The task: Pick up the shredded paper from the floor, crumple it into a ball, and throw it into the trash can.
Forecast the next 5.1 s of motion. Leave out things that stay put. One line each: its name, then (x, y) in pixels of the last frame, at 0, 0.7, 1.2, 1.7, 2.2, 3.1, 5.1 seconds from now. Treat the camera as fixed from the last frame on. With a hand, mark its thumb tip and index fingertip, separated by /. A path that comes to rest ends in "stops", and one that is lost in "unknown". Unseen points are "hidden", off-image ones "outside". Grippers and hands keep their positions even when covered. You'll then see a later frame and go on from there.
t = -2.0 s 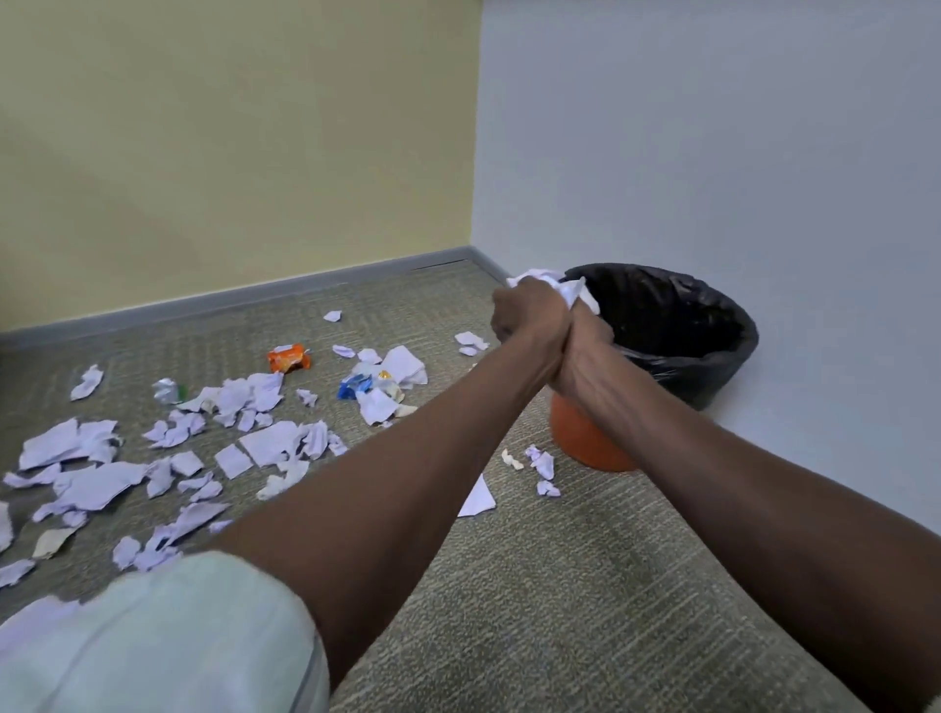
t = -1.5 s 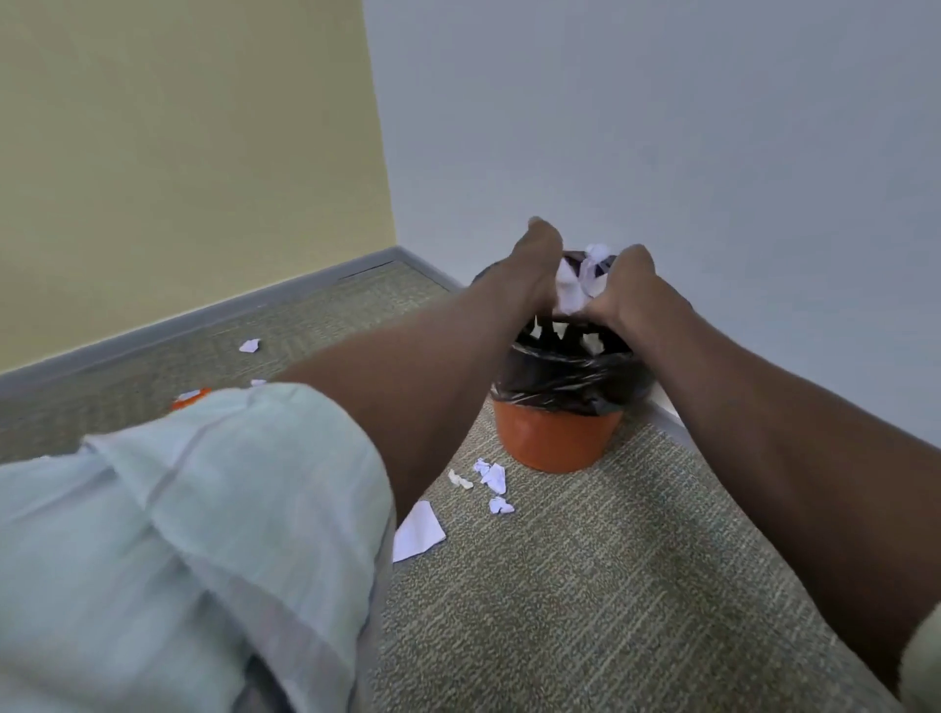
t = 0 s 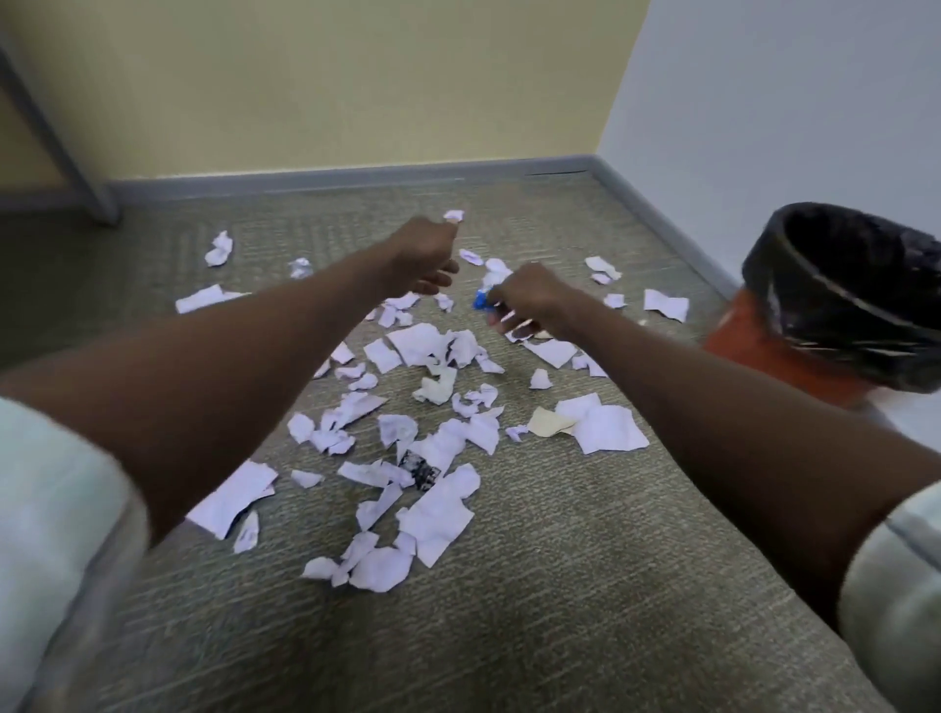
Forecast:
bunch of white paper scraps: (426, 463) (417, 456) (405, 458) (432, 444) (455, 455) (459, 423) (514, 286)
left hand: (455, 218)/(456, 253) (403, 481)/(417, 401) (391, 453)/(399, 439) (375, 453)/(380, 452) (420, 519)/(410, 488) (433, 425)/(417, 432) (494, 245)/(542, 275)
right hand: (492, 302)/(492, 314) (420, 476)/(426, 414) (427, 455)/(415, 430) (458, 440)/(449, 435) (472, 452)/(464, 447) (491, 407)/(483, 415) (495, 284)/(491, 294)

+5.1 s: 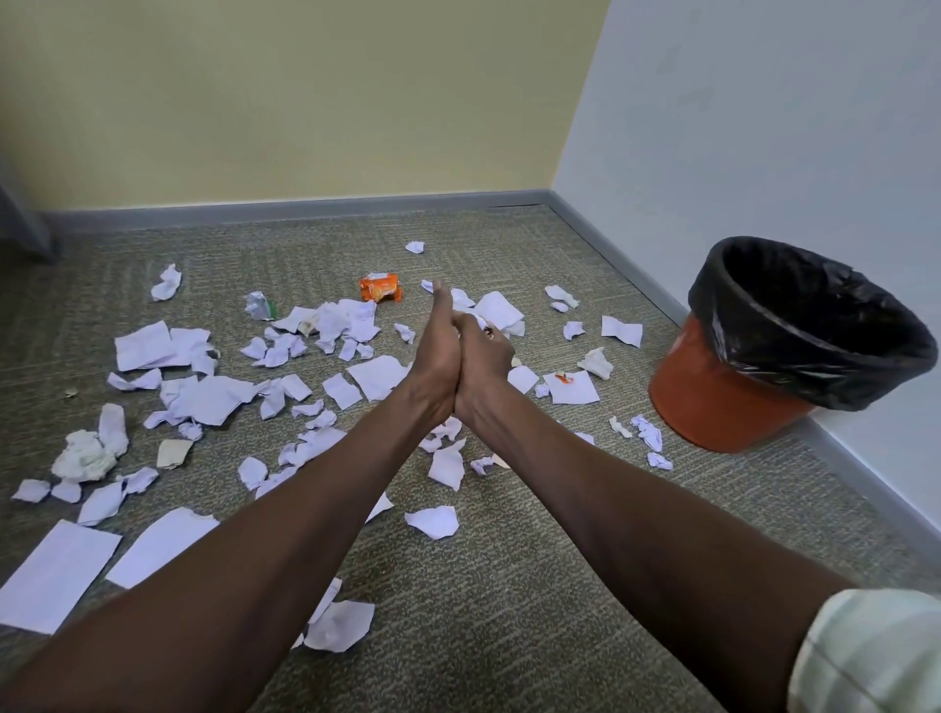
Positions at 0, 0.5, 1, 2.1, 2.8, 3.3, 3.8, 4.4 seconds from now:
bunch of white paper scraps: (468, 323) (590, 272) (824, 250) hidden hidden hidden hidden hidden
bunch of white and beige paper scraps: (557, 452) (557, 452) (557, 452) (557, 452) (537, 449) (528, 476) (508, 459) (466, 405)
left hand: (447, 282)/(497, 311) (502, 227)/(517, 270) (520, 262)/(561, 308) (478, 384)/(451, 387) (481, 498)/(459, 465) (472, 471)/(472, 436) (465, 427)/(462, 447) (439, 372)/(437, 379)
right hand: (450, 319)/(447, 330) (592, 259)/(606, 277) (808, 246)/(810, 245) (568, 326)/(573, 332) (513, 469)/(529, 427) (523, 472)/(524, 452) (514, 460)/(511, 445) (470, 392)/(462, 394)

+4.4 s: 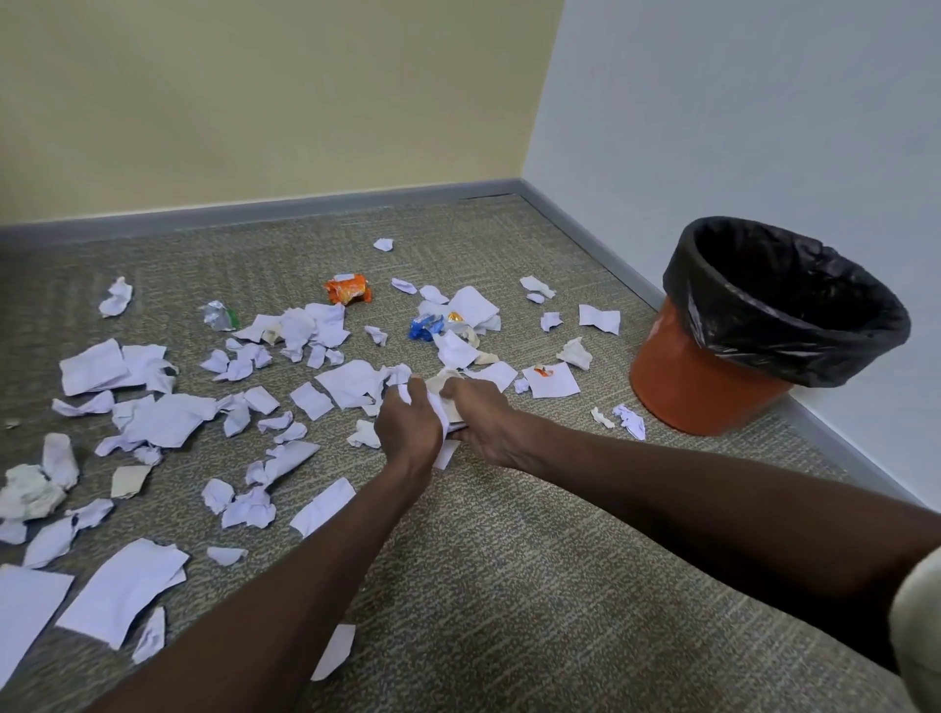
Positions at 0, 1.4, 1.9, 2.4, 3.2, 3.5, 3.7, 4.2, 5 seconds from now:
bunch of white and beige paper scraps: (440, 409) (538, 346) (604, 303) (811, 237) hidden hidden hidden hidden hidden
bunch of torn white paper: (324, 506) (324, 506) (324, 506) (324, 506) (324, 506) (324, 506) (324, 506) (324, 506) (310, 578)
left hand: (409, 375)/(409, 382) (527, 299)/(519, 314) (547, 258)/(549, 273) (543, 286)/(547, 310) (513, 297)/(515, 323) (483, 320)/(494, 343) (427, 352)/(430, 374) (283, 488)/(283, 489) (297, 608)/(300, 575)

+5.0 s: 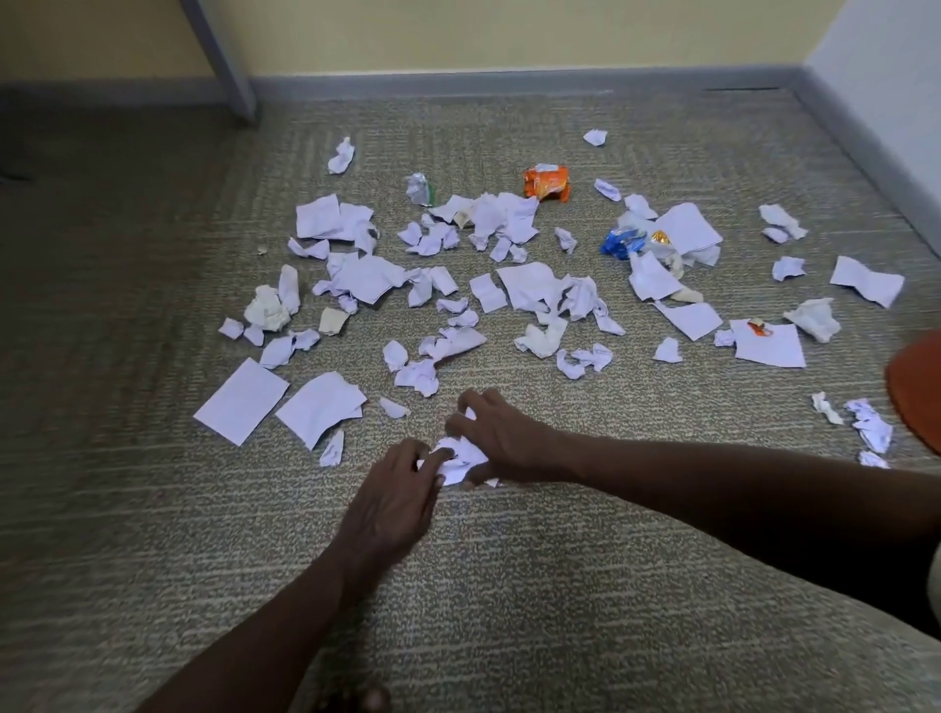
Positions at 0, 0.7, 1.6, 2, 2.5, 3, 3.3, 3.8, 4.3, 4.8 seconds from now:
bunch of torn white paper: (459, 457) (367, 395) (485, 329) (718, 259) outside outside hidden hidden hidden hidden
left hand: (442, 477)/(450, 450) (356, 399)/(337, 397) (456, 287)/(453, 312) (682, 212)/(677, 224) unknown
right hand: (465, 482)/(453, 430) (432, 403)/(400, 393) (521, 343)/(549, 334) (764, 275)/(788, 264) outside outside outside outside (612, 154)/(629, 170) (372, 380)/(407, 365)

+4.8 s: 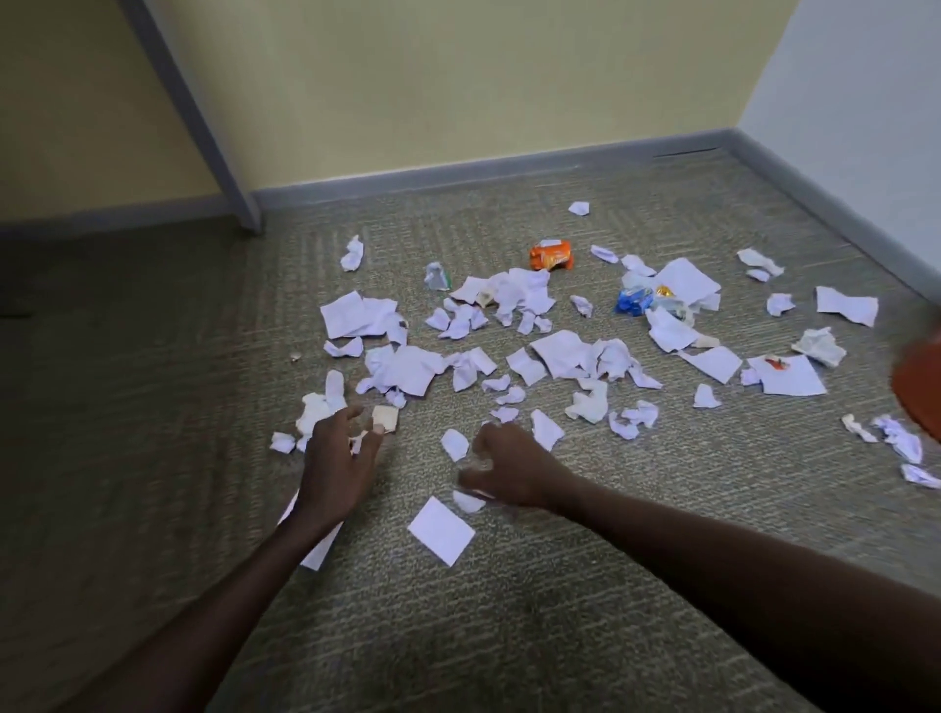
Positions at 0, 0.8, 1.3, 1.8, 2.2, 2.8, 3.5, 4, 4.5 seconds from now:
handful of crumpled white paper: (313, 541) (303, 447) (345, 430) (373, 450) (419, 441) (458, 423) (654, 289) outside outside
handful of white paper pieces: (441, 531) (437, 533) (432, 529) (460, 515) (540, 440) (510, 446) (674, 361) outside outside
left hand: (380, 426)/(363, 413) (311, 452)/(287, 446) (365, 439)/(338, 433) (375, 456)/(367, 454) (419, 443)/(411, 441) (451, 421)/(442, 421) (622, 285)/(594, 277) outside outside
right hand: (455, 478)/(480, 455) (443, 514)/(441, 515) (418, 556)/(424, 525) (473, 509)/(458, 485) (543, 412)/(551, 397) (528, 452)/(521, 440) (667, 359)/(656, 353) outside outside

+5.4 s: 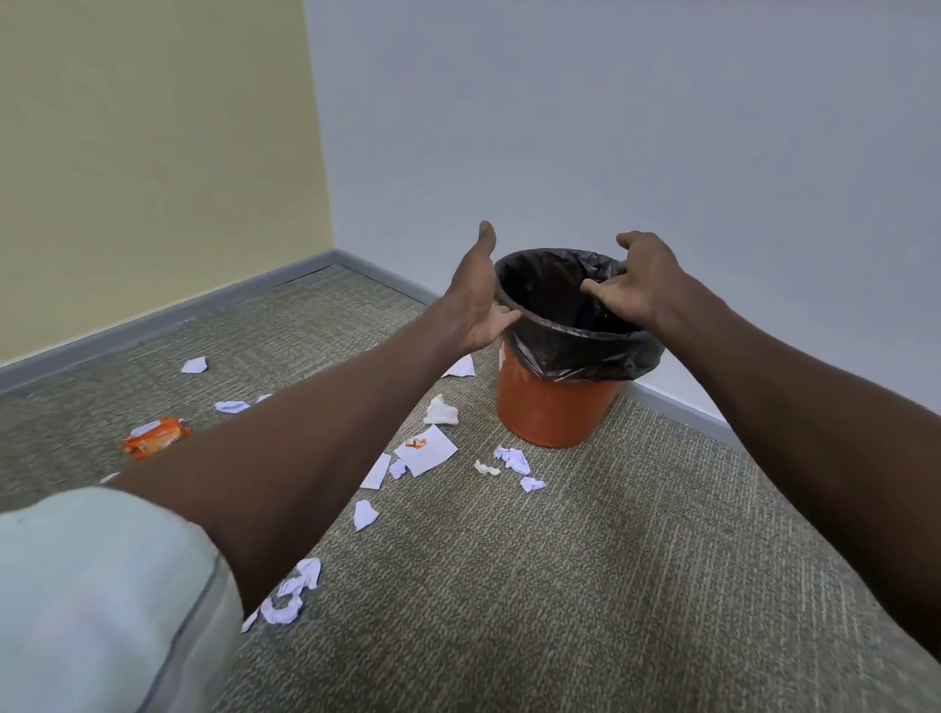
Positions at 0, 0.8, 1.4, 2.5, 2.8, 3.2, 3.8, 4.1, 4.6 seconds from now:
left hand: (494, 224)/(494, 261) (163, 274)/(198, 318) (181, 348)/(136, 348) (120, 402)/(128, 409) (7, 467)/outside outside outside outside outside
right hand: (613, 248)/(616, 255) (355, 340)/(355, 347) (313, 412)/(310, 368) (190, 435)/(186, 396) (140, 520)/(142, 483) outside/(57, 612) outside (27, 691)/(52, 655) (64, 567)/(85, 551)

